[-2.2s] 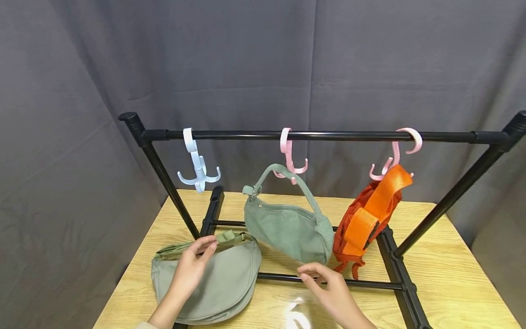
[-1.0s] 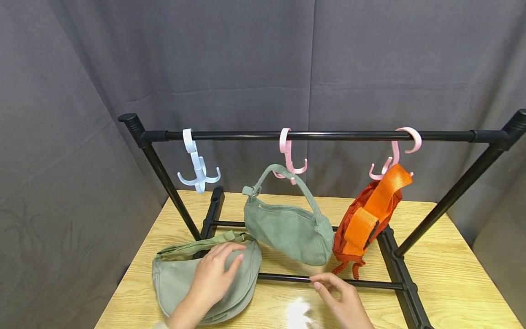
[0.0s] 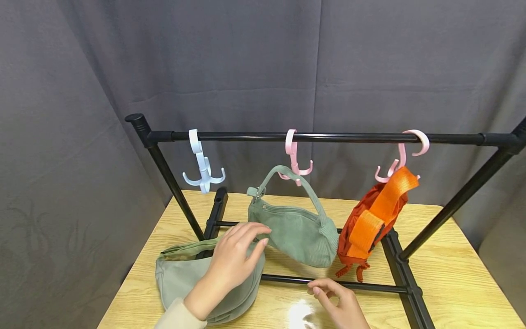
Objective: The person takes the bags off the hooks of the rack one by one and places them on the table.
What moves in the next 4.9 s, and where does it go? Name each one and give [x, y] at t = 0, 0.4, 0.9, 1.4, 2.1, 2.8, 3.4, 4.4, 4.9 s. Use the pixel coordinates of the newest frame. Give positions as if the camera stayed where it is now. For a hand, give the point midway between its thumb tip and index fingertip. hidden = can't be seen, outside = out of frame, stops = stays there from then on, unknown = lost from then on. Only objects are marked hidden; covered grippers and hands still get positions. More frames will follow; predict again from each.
left hand: [270, 231] [277, 216] [291, 207] [302, 185] [311, 154] [309, 141] stops
right hand: [309, 279] [304, 279] [302, 279] [300, 282] [298, 283] [300, 285] [299, 282] [300, 252] [304, 231]

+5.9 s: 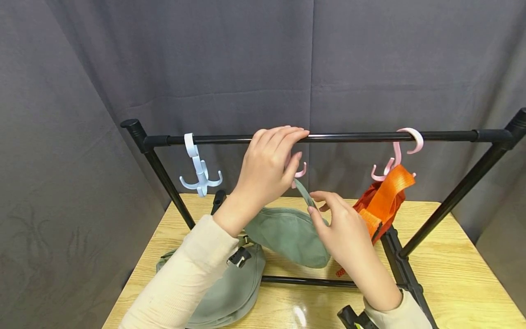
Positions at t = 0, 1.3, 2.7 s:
green corduroy handbag: [290, 234] [289, 236] [303, 237]
right hand: [308, 200] [303, 202] [304, 181]

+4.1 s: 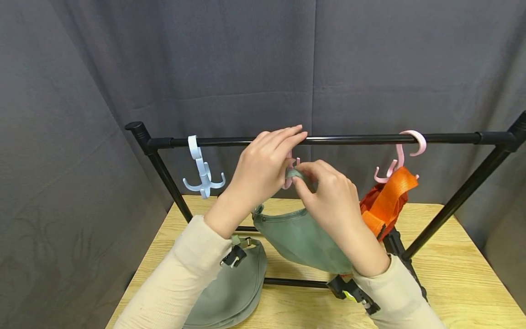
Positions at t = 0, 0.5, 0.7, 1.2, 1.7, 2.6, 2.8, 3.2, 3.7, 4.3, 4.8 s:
green corduroy handbag: [303, 239] [303, 241] [304, 245] [307, 249] [307, 250] [307, 251] [308, 251] [307, 250] [306, 250] [305, 248] [304, 245]
left hand: [294, 143] [294, 144] [294, 145] [294, 144] [291, 142] [281, 182] [272, 190] [264, 203] [257, 213] [253, 219] [258, 229]
right hand: [295, 174] [296, 178] [296, 181] [298, 188] [297, 191] [296, 194] [297, 195] [297, 194] [298, 192] [294, 189] [292, 186]

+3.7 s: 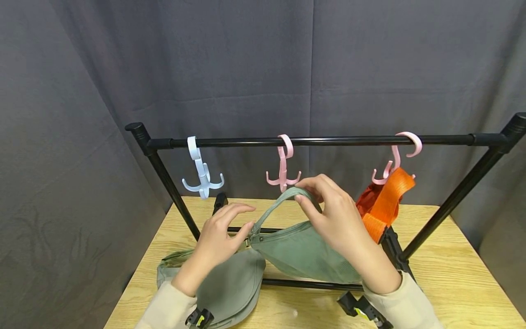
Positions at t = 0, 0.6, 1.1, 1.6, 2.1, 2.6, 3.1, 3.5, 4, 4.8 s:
green corduroy handbag: [304, 249] [303, 247] [302, 244] [301, 245] [298, 243] [294, 246] [291, 247] [289, 245] [286, 245] [285, 250]
left hand: [256, 213] [252, 219] [257, 229] [259, 236] [254, 230] [250, 229] [247, 228] [246, 227] stops
right hand: [296, 192] [292, 189] [291, 186] [291, 186] [294, 187] [301, 191] [306, 193] [315, 201] [319, 216] [321, 222]

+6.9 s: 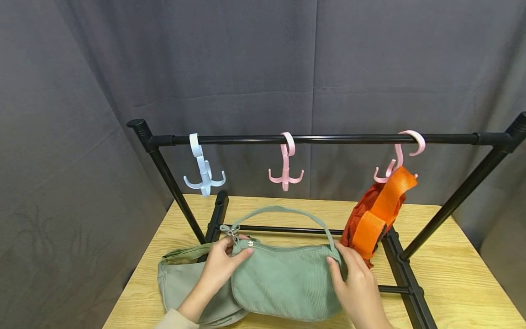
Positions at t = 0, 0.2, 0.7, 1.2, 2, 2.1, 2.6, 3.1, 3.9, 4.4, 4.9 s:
green corduroy handbag: [286, 276] [286, 278] [286, 282] [284, 285] [282, 289] stops
left hand: [253, 239] [254, 240] [257, 243] [255, 245] [250, 249] [249, 249] [243, 244] [243, 243] [256, 245] [272, 246] [287, 253]
right hand: [327, 245] [326, 247] [325, 249] [319, 249] [315, 252] [315, 252] [313, 258] [313, 259] [316, 265] [325, 268] [340, 275]

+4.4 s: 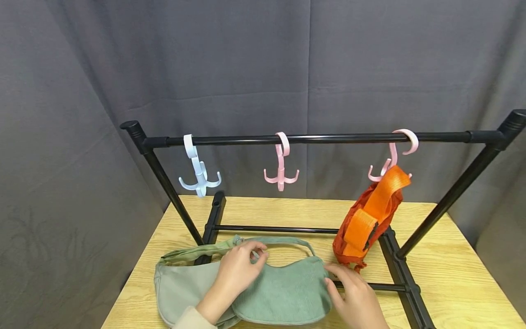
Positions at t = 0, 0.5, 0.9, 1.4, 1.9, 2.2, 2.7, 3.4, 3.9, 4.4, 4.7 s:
left hand: [269, 246] [284, 253] [298, 257] [309, 257] [314, 255] [319, 250] [324, 236] [342, 213] [355, 196] [375, 186] [391, 176]
right hand: [322, 267] [337, 274] [354, 275] [369, 272] [376, 267] [380, 264] [381, 261] [377, 264] [376, 269] [373, 271] [373, 273]

